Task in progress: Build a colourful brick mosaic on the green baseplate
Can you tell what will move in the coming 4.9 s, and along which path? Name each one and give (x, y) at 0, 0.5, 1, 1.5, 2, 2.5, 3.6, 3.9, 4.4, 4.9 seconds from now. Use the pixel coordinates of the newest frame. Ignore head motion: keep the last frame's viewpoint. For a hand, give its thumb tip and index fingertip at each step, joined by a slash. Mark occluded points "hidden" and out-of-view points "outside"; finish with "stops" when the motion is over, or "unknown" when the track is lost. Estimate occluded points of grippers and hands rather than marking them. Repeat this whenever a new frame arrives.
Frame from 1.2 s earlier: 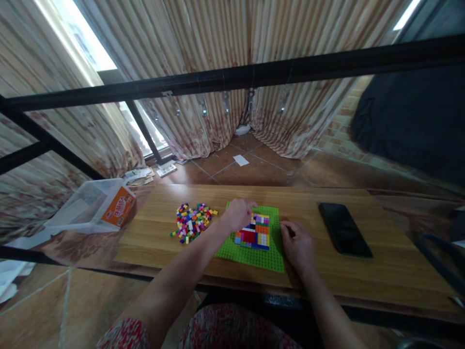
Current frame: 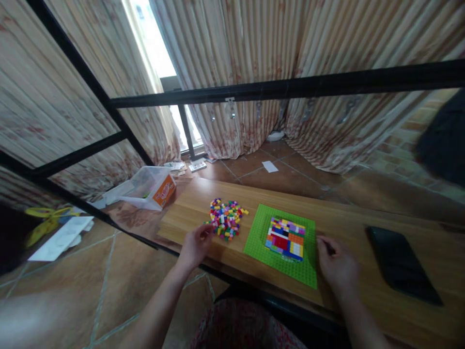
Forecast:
left hand: (212, 234)/(216, 230) (219, 236)/(223, 229) (223, 234)/(221, 233) (260, 259)/(258, 257) (225, 242)/(228, 244) (226, 241)/(230, 237) (269, 253)/(273, 236) (270, 251)/(277, 236) stops
right hand: (320, 241)/(317, 240) (320, 242)/(318, 241) (325, 239)/(321, 239) (257, 258)/(255, 258) (240, 230)/(236, 230) (233, 215)/(233, 215) (296, 226)/(294, 229) (290, 223)/(286, 225) (290, 223)/(289, 222) (287, 222)/(288, 219)

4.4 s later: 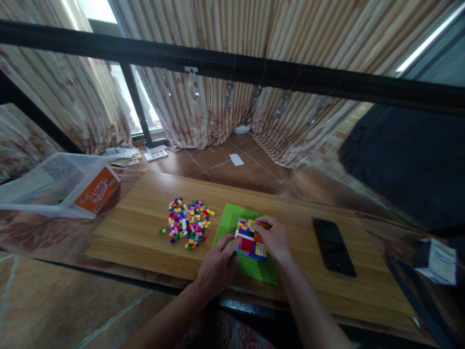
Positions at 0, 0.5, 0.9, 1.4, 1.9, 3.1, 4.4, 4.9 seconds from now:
left hand: (236, 257)/(242, 240) (235, 257)/(242, 240) (235, 257)/(241, 240) (234, 259)/(239, 241) (198, 225)/(202, 221) (246, 222)/(250, 228) (248, 218)/(251, 224) (240, 215)/(245, 216)
right hand: (255, 224)/(254, 222) (253, 223)/(253, 220) (274, 234)/(273, 229) (271, 228)/(265, 228) (270, 231)/(265, 232) stops

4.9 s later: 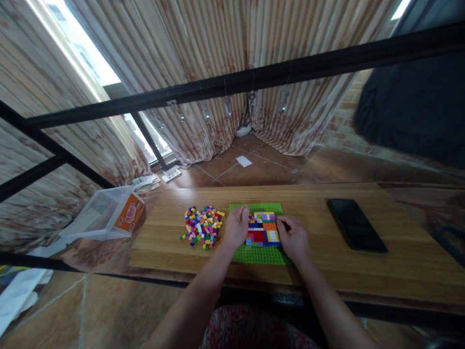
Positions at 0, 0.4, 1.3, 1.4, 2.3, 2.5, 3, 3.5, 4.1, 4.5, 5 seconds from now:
left hand: (246, 210)/(252, 210) (219, 214)/(225, 213) (246, 223)/(248, 222) (247, 224)/(249, 224) (246, 221)/(251, 222) (244, 219)/(250, 218) (250, 215)/(258, 203) (250, 213)/(258, 206) (252, 213)/(255, 210) (251, 213)/(255, 211) (222, 226)/(229, 223)

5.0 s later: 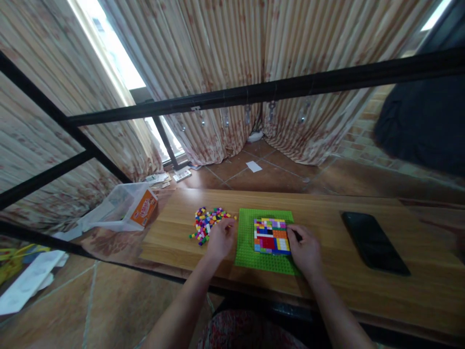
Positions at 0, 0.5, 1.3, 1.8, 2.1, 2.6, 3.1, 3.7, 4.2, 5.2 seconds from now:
small yellow brick: (235, 217) (235, 217) (259, 221) hidden hidden hidden hidden hidden hidden hidden
left hand: (232, 228)/(239, 226) (228, 216)/(232, 213) (258, 225)/(262, 228) (262, 223)/(267, 219) (261, 223)/(266, 218) (260, 223)/(266, 215) (259, 220)/(265, 215) (261, 222)/(266, 216) (257, 220)/(262, 213) (211, 250)/(217, 246)

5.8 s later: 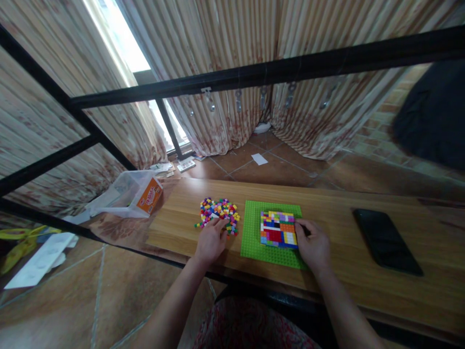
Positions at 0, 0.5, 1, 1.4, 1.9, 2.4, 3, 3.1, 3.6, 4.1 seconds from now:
small yellow brick: hidden hidden hidden hidden (257, 225) (284, 249) (276, 218) (275, 218) (272, 216) (273, 215)
small green brick: hidden hidden hidden hidden (252, 224) (280, 249) (263, 233) stops
left hand: (224, 231)/(230, 223) (228, 228)/(237, 225) (229, 226)/(235, 223) (229, 225)/(236, 224) (254, 230)/(254, 227) (286, 254)/(282, 251) (265, 236)/(264, 234) stops
right hand: (297, 225)/(293, 224) (297, 224)/(293, 224) (297, 224)/(293, 224) (297, 224)/(292, 223) (301, 225)/(296, 221) (287, 251)/(280, 248) (279, 219)/(277, 222) (277, 217)/(276, 221) stops

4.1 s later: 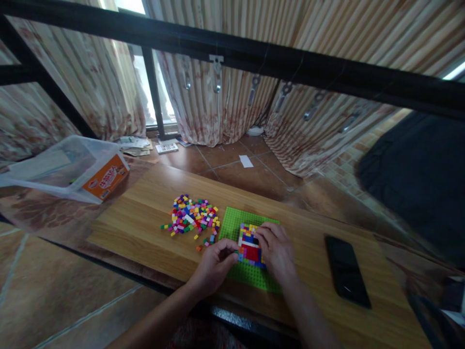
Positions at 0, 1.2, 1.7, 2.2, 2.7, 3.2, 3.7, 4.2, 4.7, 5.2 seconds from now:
small green brick: (238, 252) (239, 251) (240, 251) (247, 230) (250, 229) (251, 226) hidden hidden hidden hidden
left hand: (240, 256)/(240, 255) (241, 255)/(238, 253) (241, 255)/(239, 252) (246, 231)/(253, 230) (247, 231)/(254, 228) (248, 228)/(253, 224) (250, 227)/(254, 225) (227, 219)/(234, 216) (208, 246)/(217, 239) (212, 235)/(213, 236)
right hand: (257, 234)/(252, 234) (259, 229)/(259, 231) (260, 228)/(257, 227) (280, 235)/(273, 231) (278, 236)/(271, 233) stops

